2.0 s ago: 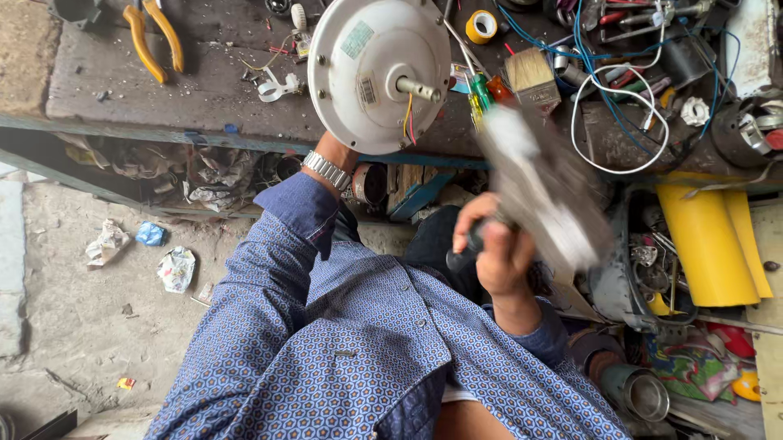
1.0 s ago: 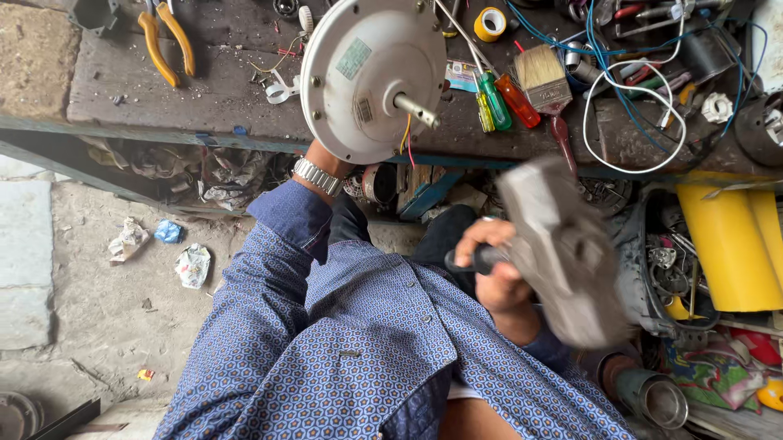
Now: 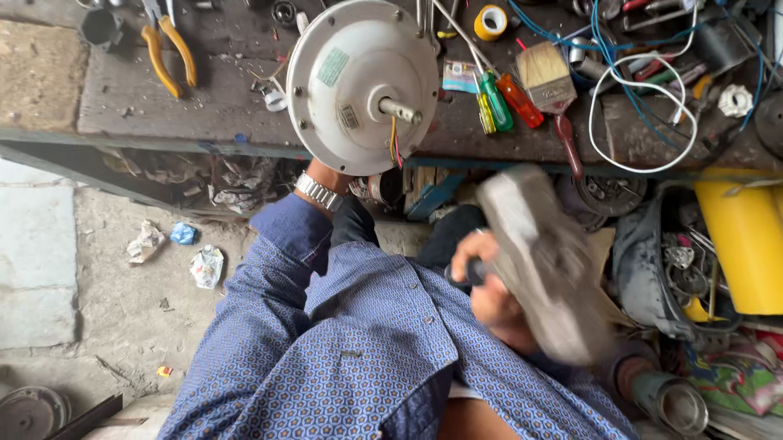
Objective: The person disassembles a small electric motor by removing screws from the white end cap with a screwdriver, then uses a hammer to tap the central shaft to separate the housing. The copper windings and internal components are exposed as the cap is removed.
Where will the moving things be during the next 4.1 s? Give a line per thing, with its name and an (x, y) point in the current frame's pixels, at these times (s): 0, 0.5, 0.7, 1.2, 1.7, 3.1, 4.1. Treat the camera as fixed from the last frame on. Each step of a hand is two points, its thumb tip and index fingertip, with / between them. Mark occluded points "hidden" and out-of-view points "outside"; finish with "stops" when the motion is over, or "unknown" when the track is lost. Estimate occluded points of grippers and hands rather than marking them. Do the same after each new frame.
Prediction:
steel sledge hammer with black grip: (538, 265) (538, 266) (472, 201) (481, 184) (499, 184) (527, 188) (450, 215)
white motor end cap: (365, 88) (366, 84) (358, 84) (371, 88) (387, 75) (366, 81) (366, 97)
motor housing with copper windings and shaft: (374, 100) (376, 98) (365, 95) (375, 99) (390, 89) (370, 90) (370, 107)
left hand: (358, 80)/(380, 50) (347, 72)/(374, 40) (357, 80)/(377, 46) (391, 105)/(385, 52) (386, 72)/(395, 25) (357, 60)/(371, 24) (374, 105)/(386, 74)
right hand: (492, 272)/(467, 263) (503, 280)/(484, 242) (474, 245)/(451, 248) (491, 222)/(467, 232) (505, 227)/(471, 230) (506, 229)/(483, 232) (444, 239)/(440, 234)

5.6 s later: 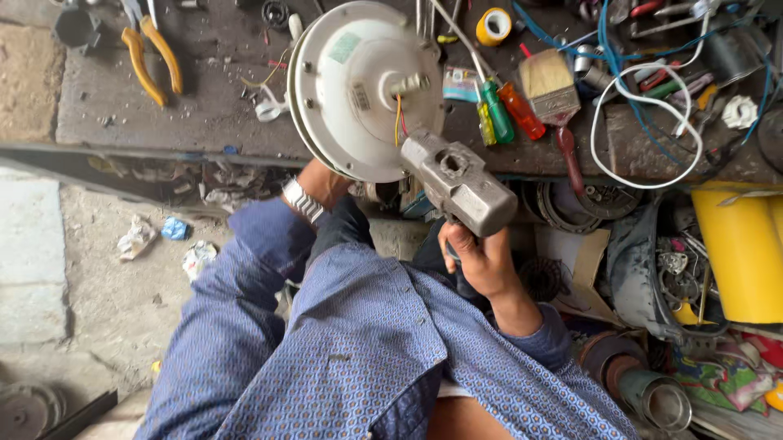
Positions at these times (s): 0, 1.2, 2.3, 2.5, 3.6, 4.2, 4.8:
steel sledge hammer with black grip: (458, 189) (428, 50) stops
white motor end cap: (369, 92) (391, 125) (407, 120) (411, 115) (411, 119) stops
motor housing with copper windings and shaft: (369, 93) (379, 134) (413, 118) (417, 112) (414, 119) stops
left hand: (363, 103)/(381, 74) (364, 121)/(385, 120) (389, 194)/(358, 81) (388, 193)/(356, 73) (393, 185)/(354, 77) (412, 121)/(404, 119) (406, 108)/(406, 99)
right hand: (457, 230)/(449, 219) (424, 95)/(425, 89) (467, 131)/(466, 99) (475, 132)/(470, 101) (462, 128)/(473, 105) (462, 129)/(462, 119) (461, 133)/(461, 120)

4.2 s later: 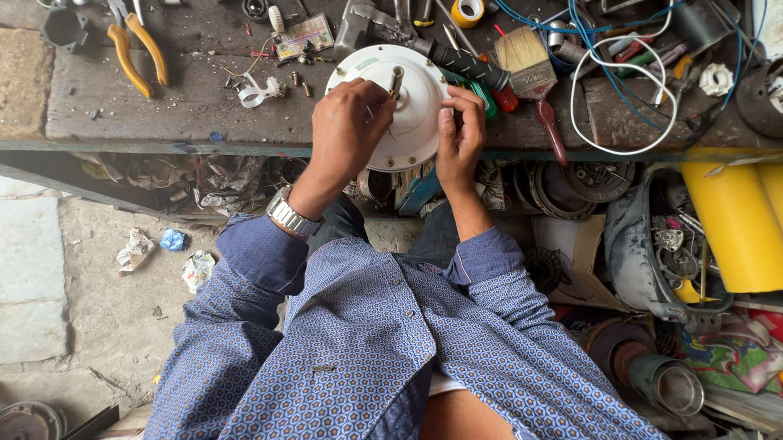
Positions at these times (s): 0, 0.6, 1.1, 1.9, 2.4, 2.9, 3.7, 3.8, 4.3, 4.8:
white motor end cap: (398, 110) (396, 109) (396, 110) (396, 110) (394, 110) (388, 108) (388, 110) (387, 108) (381, 111) (379, 109)
left hand: (394, 102)/(386, 102) (386, 86)/(385, 77) (389, 62)/(395, 52) (392, 98)/(383, 92) (400, 54)/(392, 55) (375, 120)/(372, 99) (388, 60)/(380, 35) (363, 66)/(346, 30) (308, 101)/(292, 90) (361, 76)/(310, 33)
right hand: (444, 110)/(444, 103) (443, 114)/(443, 104) (444, 115)/(443, 105) (440, 115)/(441, 106) (441, 115)/(440, 107) (441, 117)/(440, 108) (440, 117)/(438, 109) (438, 117)/(438, 110) (435, 117)/(440, 107) (434, 95)/(448, 87)

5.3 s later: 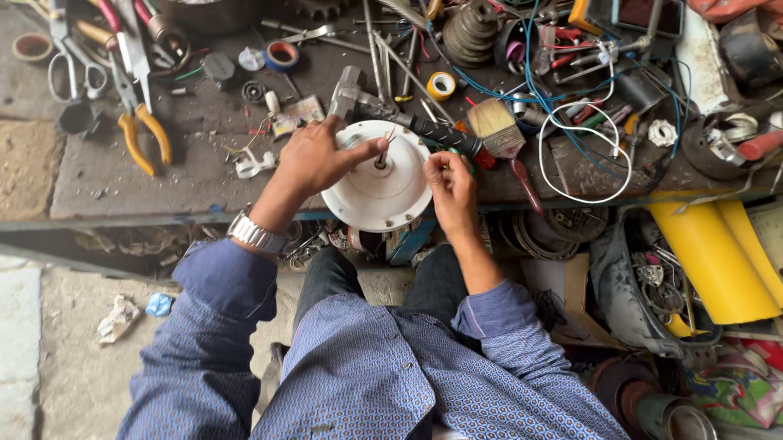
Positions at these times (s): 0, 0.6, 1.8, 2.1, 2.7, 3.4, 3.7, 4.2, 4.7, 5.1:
white motor end cap: (378, 175) (379, 175) (380, 179) (379, 180) (383, 179) (391, 158) (388, 160) (388, 165) (388, 172) (448, 129)
motor housing with copper windings and shaft: (380, 169) (380, 169) (380, 169) (380, 169) (380, 169) (380, 169) (380, 169) (380, 169) (384, 234) (385, 186)
left hand: (385, 151)/(333, 122) (380, 155)/(335, 124) (380, 142)/(345, 134) (380, 145)/(351, 140) (386, 145)/(352, 150) (388, 132)/(357, 117) (379, 124)/(353, 116) (323, 148)/(331, 139) (362, 221)/(332, 168) (365, 224)/(336, 165)
right hand: (426, 164)/(432, 157) (434, 172)/(438, 160) (385, 152)/(411, 135) (426, 131)/(431, 133) (421, 138)/(433, 147) (421, 125)/(421, 129) (420, 126)/(419, 131) (442, 143)/(428, 139) (452, 153)/(437, 154) (507, 125)/(488, 111)

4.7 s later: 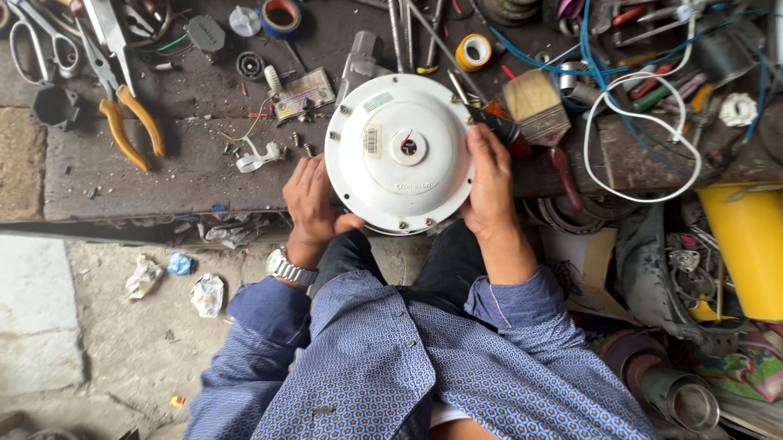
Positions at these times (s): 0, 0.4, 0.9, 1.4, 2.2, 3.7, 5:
white motor end cap: (400, 153) (477, 104) (519, 108) (504, 108) (506, 109) (513, 139) (484, 127)
motor housing with copper windings and shaft: (394, 230) (397, 178) stops
left hand: (369, 223)/(332, 152) (372, 225)/(337, 149) (386, 219)/(348, 148) (384, 214)/(357, 154) (382, 225)/(348, 162) (365, 216)/(352, 174) (353, 199)/(347, 166)
right hand: (479, 132)/(460, 132) (555, 104)/(532, 80) (585, 125)/(563, 106) (574, 122)/(556, 105) (577, 122)/(560, 102) (577, 142)/(562, 131) (430, 248)/(452, 184)

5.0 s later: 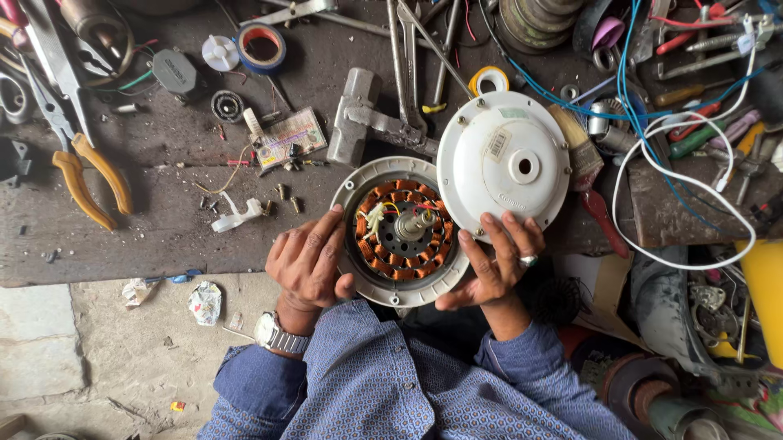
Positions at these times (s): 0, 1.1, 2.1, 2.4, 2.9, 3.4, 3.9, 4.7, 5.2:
white motor end cap: (504, 165) (504, 165) (504, 165) (504, 165) (492, 160) (495, 139) (496, 131) (490, 144) (487, 144)
left hand: (350, 271)/(342, 216) (349, 262)/(343, 218) (351, 262)/(342, 219) (360, 257)/(345, 223) (358, 255)/(324, 215) (398, 222)/(388, 205) (422, 207)/(411, 194) (420, 213)/(417, 201) (407, 201)/(420, 190)
right hand: (439, 306)/(463, 229) (431, 308)/(461, 229) (436, 300)/(459, 223) (436, 296)/(460, 220) (507, 228)/(555, 180) (525, 191)/(558, 158) (529, 180)/(564, 153) (525, 190)/(559, 166) (519, 184)/(551, 164)

